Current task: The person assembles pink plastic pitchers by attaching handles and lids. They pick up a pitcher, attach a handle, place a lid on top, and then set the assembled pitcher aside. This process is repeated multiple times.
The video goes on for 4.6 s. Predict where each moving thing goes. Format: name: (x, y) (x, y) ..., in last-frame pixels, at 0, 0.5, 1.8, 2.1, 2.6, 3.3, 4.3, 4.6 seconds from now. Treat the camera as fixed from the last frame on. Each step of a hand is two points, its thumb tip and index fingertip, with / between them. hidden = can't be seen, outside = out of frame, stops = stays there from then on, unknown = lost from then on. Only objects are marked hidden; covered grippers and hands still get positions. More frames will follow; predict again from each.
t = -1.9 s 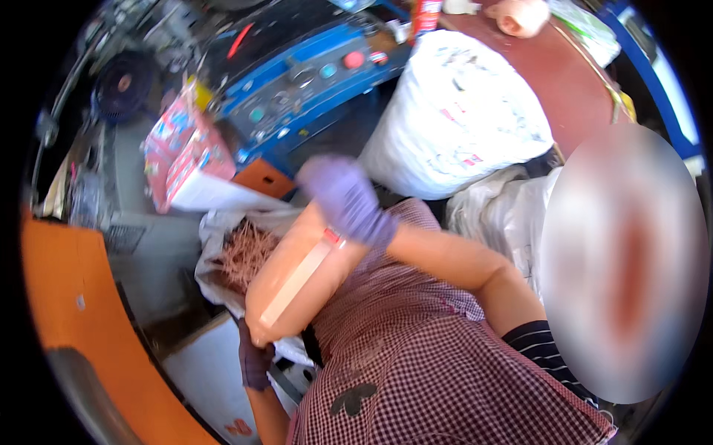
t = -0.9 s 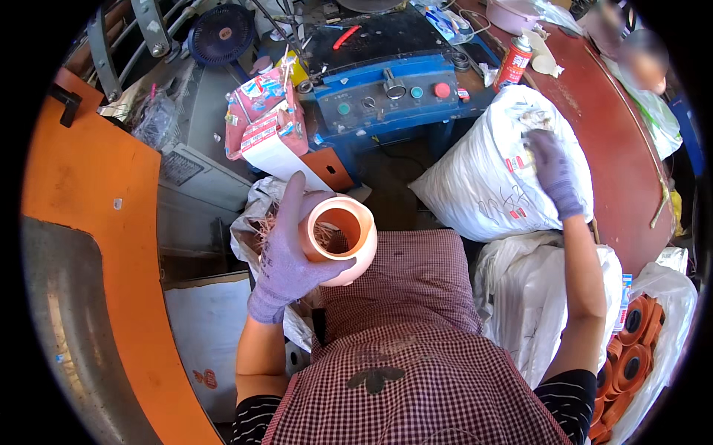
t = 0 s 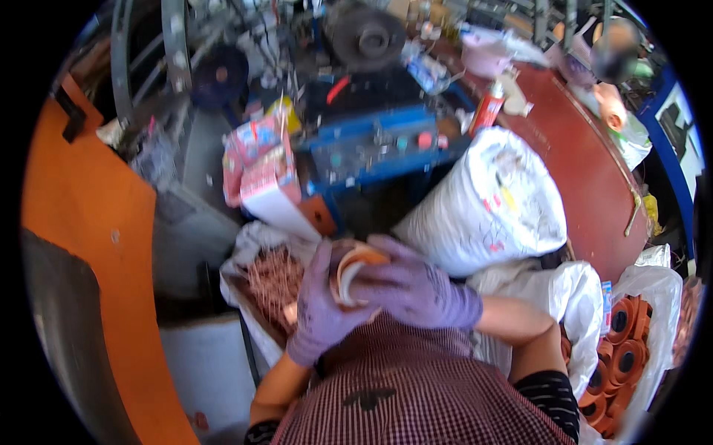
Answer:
pink plastic pitcher: (351, 273) (351, 279) (358, 229) (401, 216) (413, 171) (380, 30) (373, 21) (373, 20)
white plastic ring: (351, 280) (379, 282) hidden hidden hidden hidden hidden hidden
left hand: (378, 303)/(334, 243) (394, 305)/(366, 254) (321, 242)/(259, 174) (362, 217)/(297, 153) (392, 209)/(232, 149) (386, 89)/(396, 52) (374, 76)/(397, 48) (372, 77)/(399, 48)
right hand: (378, 310)/(360, 291) (383, 302)/(369, 293) (572, 198)/(582, 191) (566, 217)/(578, 210) (569, 217)/(578, 210) (575, 216)/(582, 211) stops

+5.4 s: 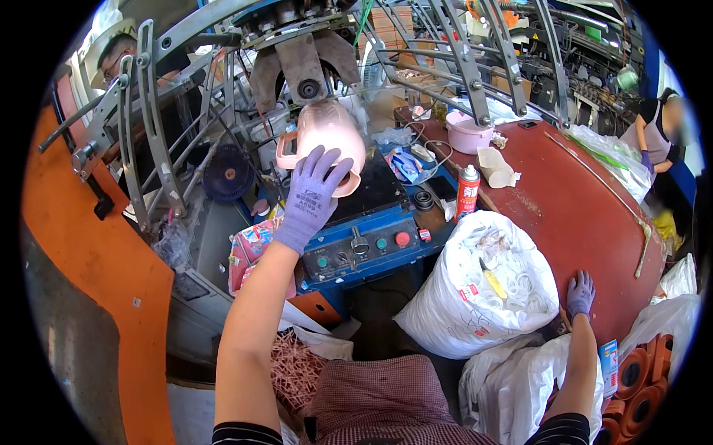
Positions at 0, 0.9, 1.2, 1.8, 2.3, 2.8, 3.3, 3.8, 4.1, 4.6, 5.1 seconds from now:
pink plastic pitcher: (329, 141) (343, 155) (354, 166) hidden hidden hidden hidden (351, 138) stops
pink plastic pitcher: hidden hidden hidden outside outside outside outside (235, 396) (249, 372) (286, 377) (288, 380)
left hand: (331, 190)/(349, 163) (337, 175)/(352, 153) (330, 179)/(342, 153) outside outside outside outside (211, 401)/(214, 396) (233, 367)/(236, 362) (266, 374)/(268, 370) (265, 380)/(267, 383)
right hand: (574, 281)/(583, 272) (579, 281)/(587, 273) (578, 277)/(584, 271) (560, 252)/(563, 245) (452, 342)/(445, 337) (461, 351)/(458, 348) (471, 359)/(473, 359) (420, 357)/(418, 353) (432, 368)/(430, 364) (382, 365)/(376, 360) (364, 371)/(359, 359)

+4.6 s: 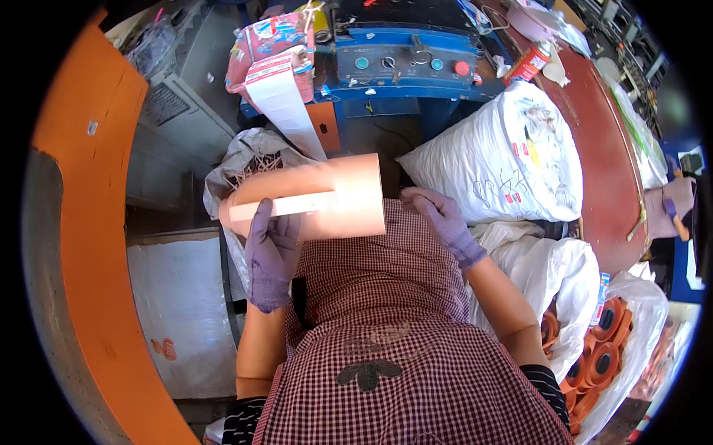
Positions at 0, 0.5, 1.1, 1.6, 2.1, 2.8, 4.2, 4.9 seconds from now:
pink plastic pitcher: (310, 200) (314, 205) (331, 220) (345, 211) (355, 210) (345, 201) (281, 189) (198, 230)
left hand: (266, 203)/(268, 197) (264, 211)/(268, 216) (316, 227)/(318, 219) (294, 227)/(298, 220) (297, 251)/(303, 245) (294, 238)/(282, 220) (310, 242)/(298, 224) (212, 252)/(225, 244)
right hand: (418, 202)/(407, 194) (409, 202)/(402, 186) (348, 187)/(351, 167) (439, 170)/(435, 161) (401, 203)/(402, 199) (426, 177)/(422, 171) (285, 84)/(277, 78) (281, 86)/(275, 74)

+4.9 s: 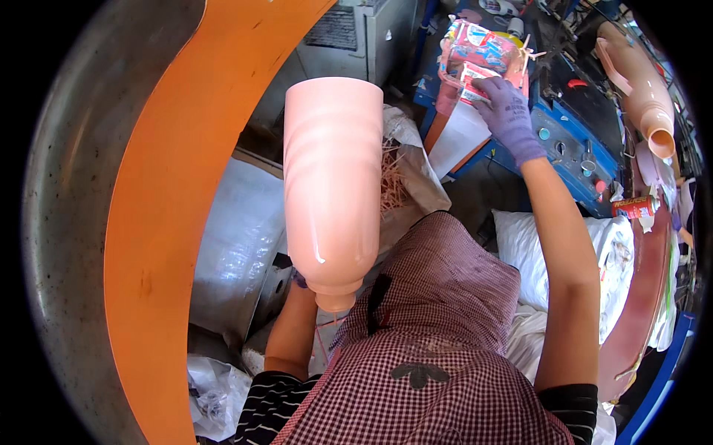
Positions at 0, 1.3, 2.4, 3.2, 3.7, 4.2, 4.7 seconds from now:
pink plastic pitcher: (333, 189) (427, 233) (443, 227) (454, 237) (460, 241) (465, 241) (454, 238)
red and white label sticker: hidden hidden hidden (499, 231) (495, 233) (504, 235) (488, 285)
left hand: (315, 209)/(333, 209) (397, 258)/(395, 236) (417, 262)/(418, 238) (411, 276)/(417, 255) (421, 284)/(429, 263) (421, 278)/(427, 257) (343, 239)/(349, 223)
right hand: (477, 103)/(477, 88) (467, 99)/(470, 87) (464, 100)/(471, 98) (511, 236)/(509, 234) (505, 238)/(503, 237) (513, 245)/(530, 226) (487, 294)/(492, 277)

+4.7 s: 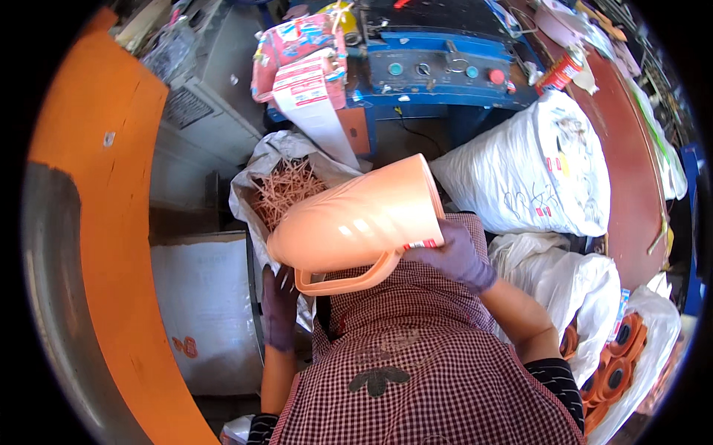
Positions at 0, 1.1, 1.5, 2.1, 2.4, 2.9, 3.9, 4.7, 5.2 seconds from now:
pink plastic pitcher: (356, 220) (331, 233) (355, 218) (364, 224) (365, 229) (279, 191) (345, 216) (246, 199) (398, 196)
yellow-handled knife: (564, 164) (471, 192) (421, 207) (374, 208) (394, 254) (477, 190) (442, 222) (556, 191) (592, 181)
red and white label sticker: (419, 245) (325, 253) (351, 231) (366, 233) (368, 248) hidden hidden hidden hidden
left hand: (271, 270)/(275, 254) (281, 248)/(295, 249) (300, 219)/(312, 222) (308, 224)/(319, 225) (308, 221)/(319, 221) (215, 182)/(169, 146) (394, 257)/(389, 214) (200, 190)/(178, 182) (375, 216)/(332, 141)
right hand: (406, 257)/(407, 237) (575, 151)/(573, 146) (432, 211)/(432, 216) (379, 220)/(389, 221) (398, 262)/(401, 251) (475, 192)/(465, 183) (455, 232)/(457, 229) (587, 163)/(585, 158) (547, 149)/(552, 146)

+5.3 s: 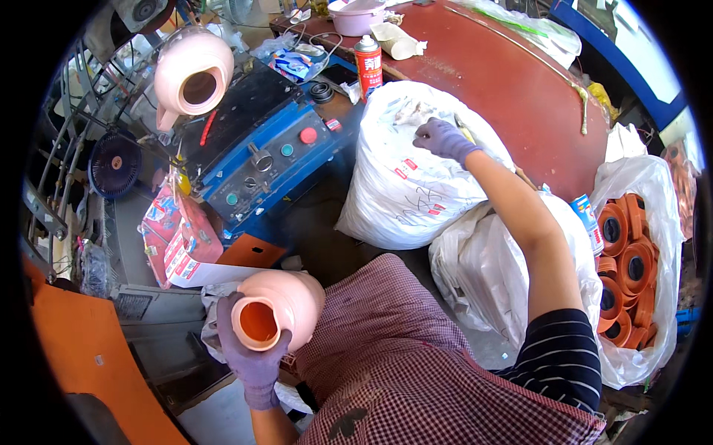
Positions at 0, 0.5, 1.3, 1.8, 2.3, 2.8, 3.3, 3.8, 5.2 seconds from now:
pink plastic pitcher: (194, 71) (194, 71) (194, 71) (194, 71) (194, 71) (169, 92) (425, 313) (438, 310) (427, 302)
pink plastic pitcher: (278, 309) (288, 297) (281, 316) (288, 317) (261, 317) (235, 339) (92, 184) (183, 64) (185, 63)
white plastic ring: hidden hidden (313, 314) (312, 322) (253, 324) hidden hidden hidden hidden
left hand: (284, 329)/(227, 293) (309, 313)/(257, 277) (341, 324)/(289, 292) (347, 329)/(283, 292) (285, 330)/(237, 304) (228, 356)/(167, 324) (157, 222)/(65, 248) (219, 99)/(216, 64) (206, 105)/(223, 68)
right hand: (419, 140)/(423, 136) (441, 114)/(445, 108) (327, 331)/(306, 327) (329, 339)/(304, 313) (239, 221)/(206, 193) (238, 136)/(189, 107) (434, 304)/(422, 231) (439, 299)/(434, 238) (426, 284)/(422, 225)

